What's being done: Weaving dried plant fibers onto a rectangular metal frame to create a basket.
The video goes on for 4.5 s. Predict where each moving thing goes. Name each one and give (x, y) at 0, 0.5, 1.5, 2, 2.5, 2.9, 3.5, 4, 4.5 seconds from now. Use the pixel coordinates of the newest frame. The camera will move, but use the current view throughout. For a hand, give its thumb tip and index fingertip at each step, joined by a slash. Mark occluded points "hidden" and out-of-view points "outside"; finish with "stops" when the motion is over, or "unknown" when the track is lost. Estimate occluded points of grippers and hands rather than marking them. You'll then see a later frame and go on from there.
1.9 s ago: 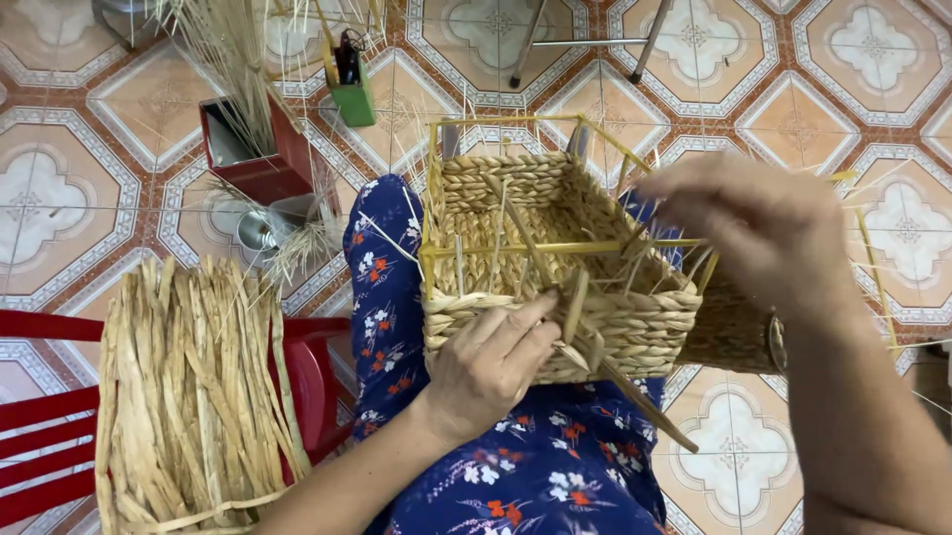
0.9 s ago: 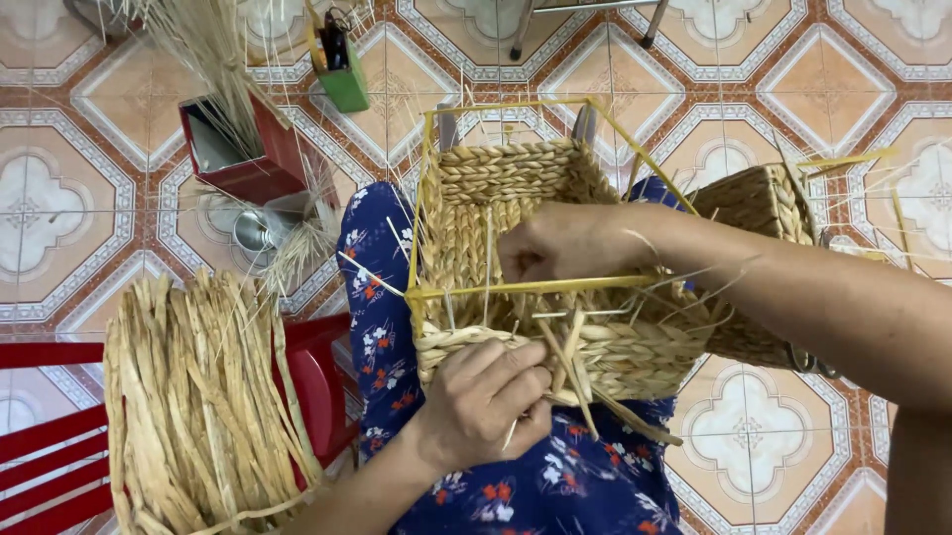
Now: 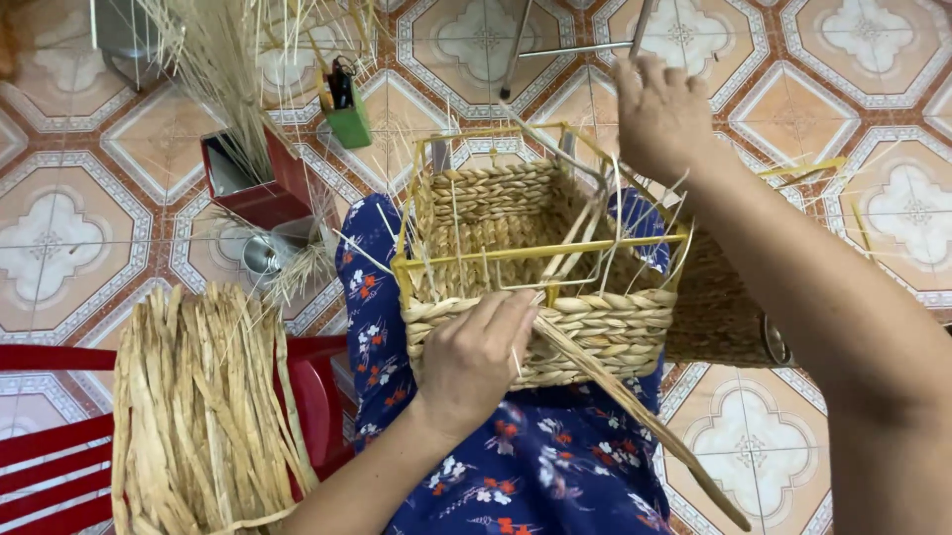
left hand: (537, 316)/(531, 295) (563, 358)/(549, 334) (601, 324)/(616, 286) (607, 329)/(600, 323) (519, 290)/(517, 285) (446, 234)/(491, 247) (536, 287)/(535, 251) (538, 311)/(586, 274) (559, 279)/(569, 262)
right hand: (621, 141)/(599, 101) (585, 284)/(580, 287) (582, 271)/(584, 291) (588, 200)/(576, 204) (717, 303)/(706, 293) (579, 301)/(570, 263) (675, 307)/(649, 287) (643, 405)/(615, 392) (622, 286)/(612, 262)

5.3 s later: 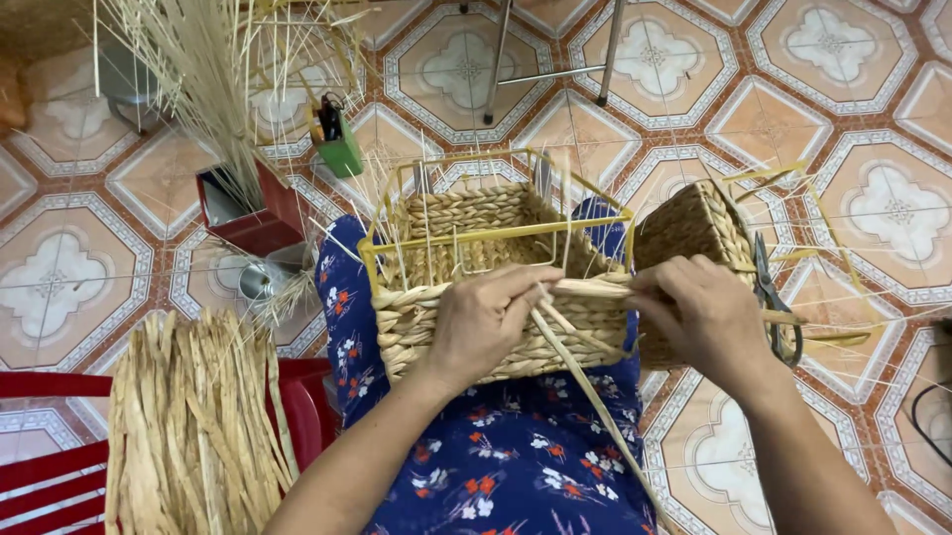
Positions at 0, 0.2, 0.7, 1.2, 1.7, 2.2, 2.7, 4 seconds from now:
left hand: (544, 291)/(560, 273) (534, 281)/(548, 269) (568, 306)/(563, 289) (542, 293)/(545, 271) (562, 282)/(566, 274) (565, 304)/(582, 276) (561, 299)/(582, 288) (571, 300)/(571, 288)
right hand: (629, 303)/(641, 286) (636, 302)/(651, 280) (651, 312)/(637, 285) (561, 278)/(561, 255) (615, 319)/(605, 311) (638, 293)/(644, 261) (661, 323)/(658, 306) (610, 366)/(620, 345)

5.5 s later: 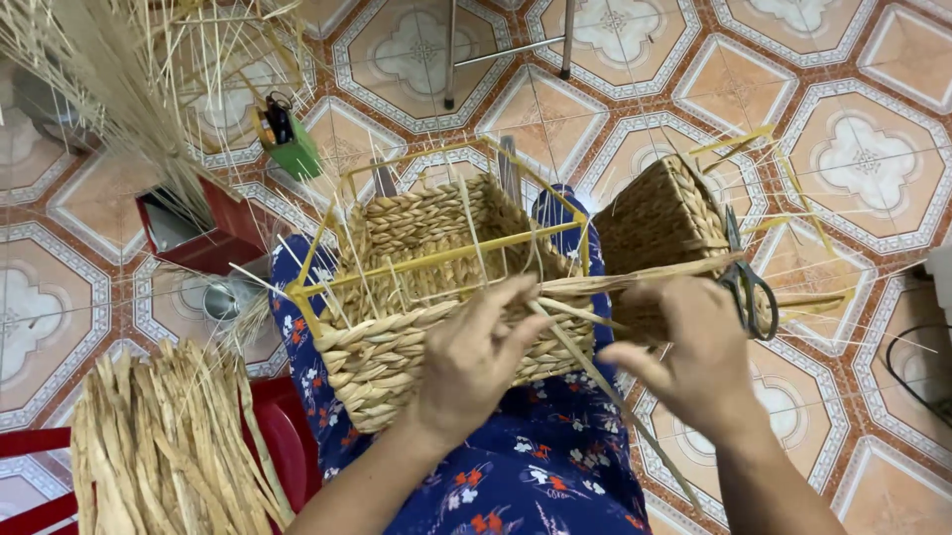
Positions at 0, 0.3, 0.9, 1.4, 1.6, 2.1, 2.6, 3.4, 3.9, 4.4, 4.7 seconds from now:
left hand: (534, 304)/(517, 279) (550, 289)/(545, 270) (562, 296)/(564, 284) (569, 286)/(573, 267) (581, 294)/(593, 275) (547, 299)/(542, 278) (607, 330)/(592, 308) (597, 283)/(579, 277) (562, 291)/(569, 268) (580, 276)/(587, 258) (610, 264)/(596, 248)
right hand: (604, 337)/(636, 291) (604, 352)/(608, 313) (586, 284)/(577, 257) (619, 299)/(616, 274) (627, 301)/(647, 251) (680, 293)/(680, 270) (624, 267)/(636, 246) (591, 248)/(580, 223) (706, 272)/(701, 245) (615, 316)/(615, 296) (614, 250)/(599, 236)

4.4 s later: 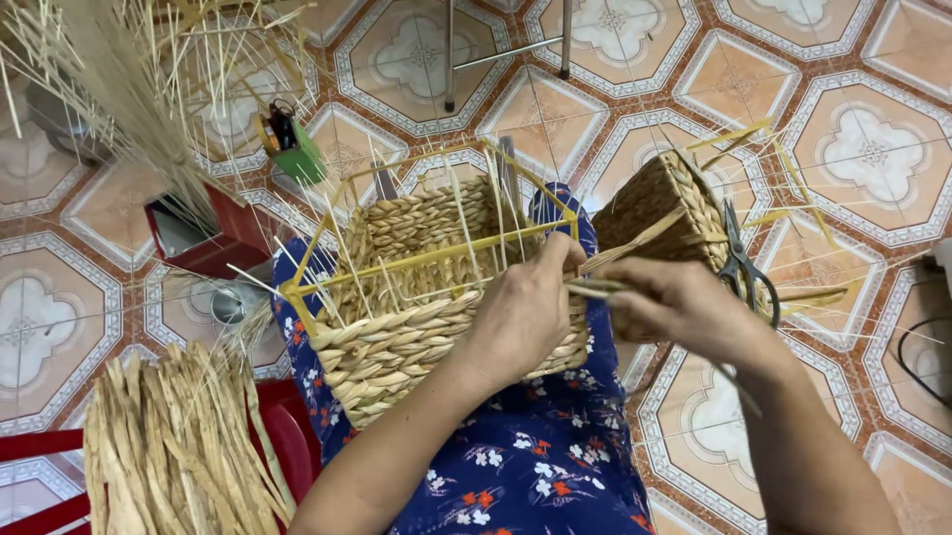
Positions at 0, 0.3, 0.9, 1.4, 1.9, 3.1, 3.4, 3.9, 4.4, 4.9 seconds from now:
partly woven basket on yellow metal frame: (443, 285) (442, 287) (466, 268) (439, 281) (419, 279) (408, 286) (468, 255) (468, 267) (399, 298) (361, 298)
long dried plant fiber strand: hidden hidden hidden hidden hidden hidden hidden hidden (216, 414) (597, 316)
left hand: (565, 273)/(571, 255) (595, 261)/(581, 245) (295, 256)/(251, 248) (294, 312)/(291, 284) (297, 309)/(293, 299) (209, 348)/(207, 328) (173, 447)/(166, 446) (179, 469)/(162, 478) (205, 456)/(213, 428) (192, 438)/(212, 420)
right hand: (603, 312)/(603, 292) (601, 247)/(586, 233) (700, 209)/(678, 174) (599, 283)/(620, 246) (490, 309)/(480, 289) (439, 252)/(434, 241) (618, 202)/(607, 184) (608, 253)/(606, 231) (549, 278)/(542, 254) (714, 251)/(700, 245)

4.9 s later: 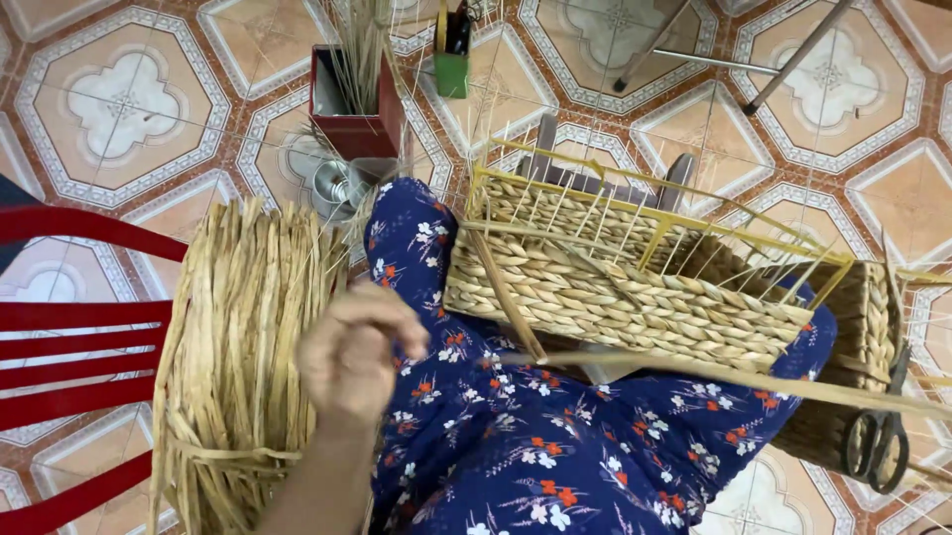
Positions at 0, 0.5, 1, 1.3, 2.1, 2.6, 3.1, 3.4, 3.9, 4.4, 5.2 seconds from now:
long dried plant fiber strand: (744, 380) (709, 394) (652, 303) (655, 297) (662, 319) (700, 332) (662, 346) (717, 296) (645, 256) (631, 267) (678, 314)
left hand: (405, 322)/(428, 314) (490, 236)/(488, 223) (472, 261)/(468, 249) (480, 247)/(477, 237) (495, 224)/(504, 221) (516, 249)/(533, 232) (520, 228)/(516, 207) (531, 260)/(534, 245) (505, 247)/(509, 234) (532, 242)/(540, 233) (534, 226)/(532, 218)
right hand: (935, 388)/(918, 374) (743, 337)/(756, 314) (501, 249)/(509, 225) (495, 253)/(503, 232) (524, 250)/(522, 233) (575, 270)/(584, 260) (541, 313)/(551, 297) (584, 267)/(597, 258) (538, 249)/(535, 243) (614, 277)/(630, 246) (520, 296)/(548, 311)

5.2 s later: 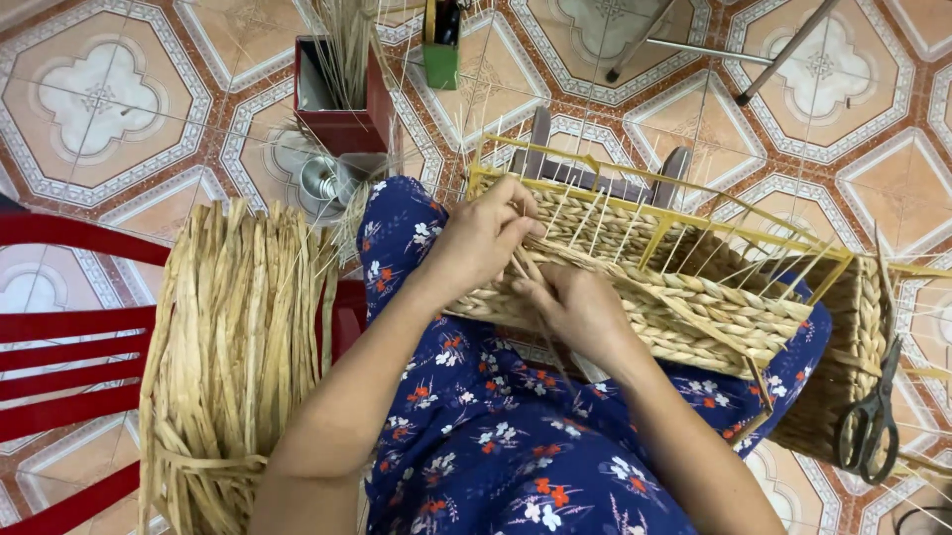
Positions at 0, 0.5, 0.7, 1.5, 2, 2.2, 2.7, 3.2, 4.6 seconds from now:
long dried plant fiber strand: (677, 308) (714, 335) (706, 334) (721, 359) (725, 356) (691, 363) (647, 277) (675, 224) (734, 369)
left hand: (533, 218)/(530, 210) (549, 265)/(548, 258) (538, 243)/(523, 240) (554, 250)/(570, 239) (527, 232)/(528, 214) (551, 228)/(548, 212) (575, 256)/(569, 246) (550, 233)/(555, 225) (587, 274)/(588, 265)
right hand: (518, 289)/(546, 304) (577, 264)/(582, 247) (580, 277)/(583, 261) (577, 270)/(603, 249) (585, 307)/(597, 292) (557, 337)/(561, 319) (651, 287)/(651, 268) (605, 246)/(593, 238) (608, 269)/(612, 251)

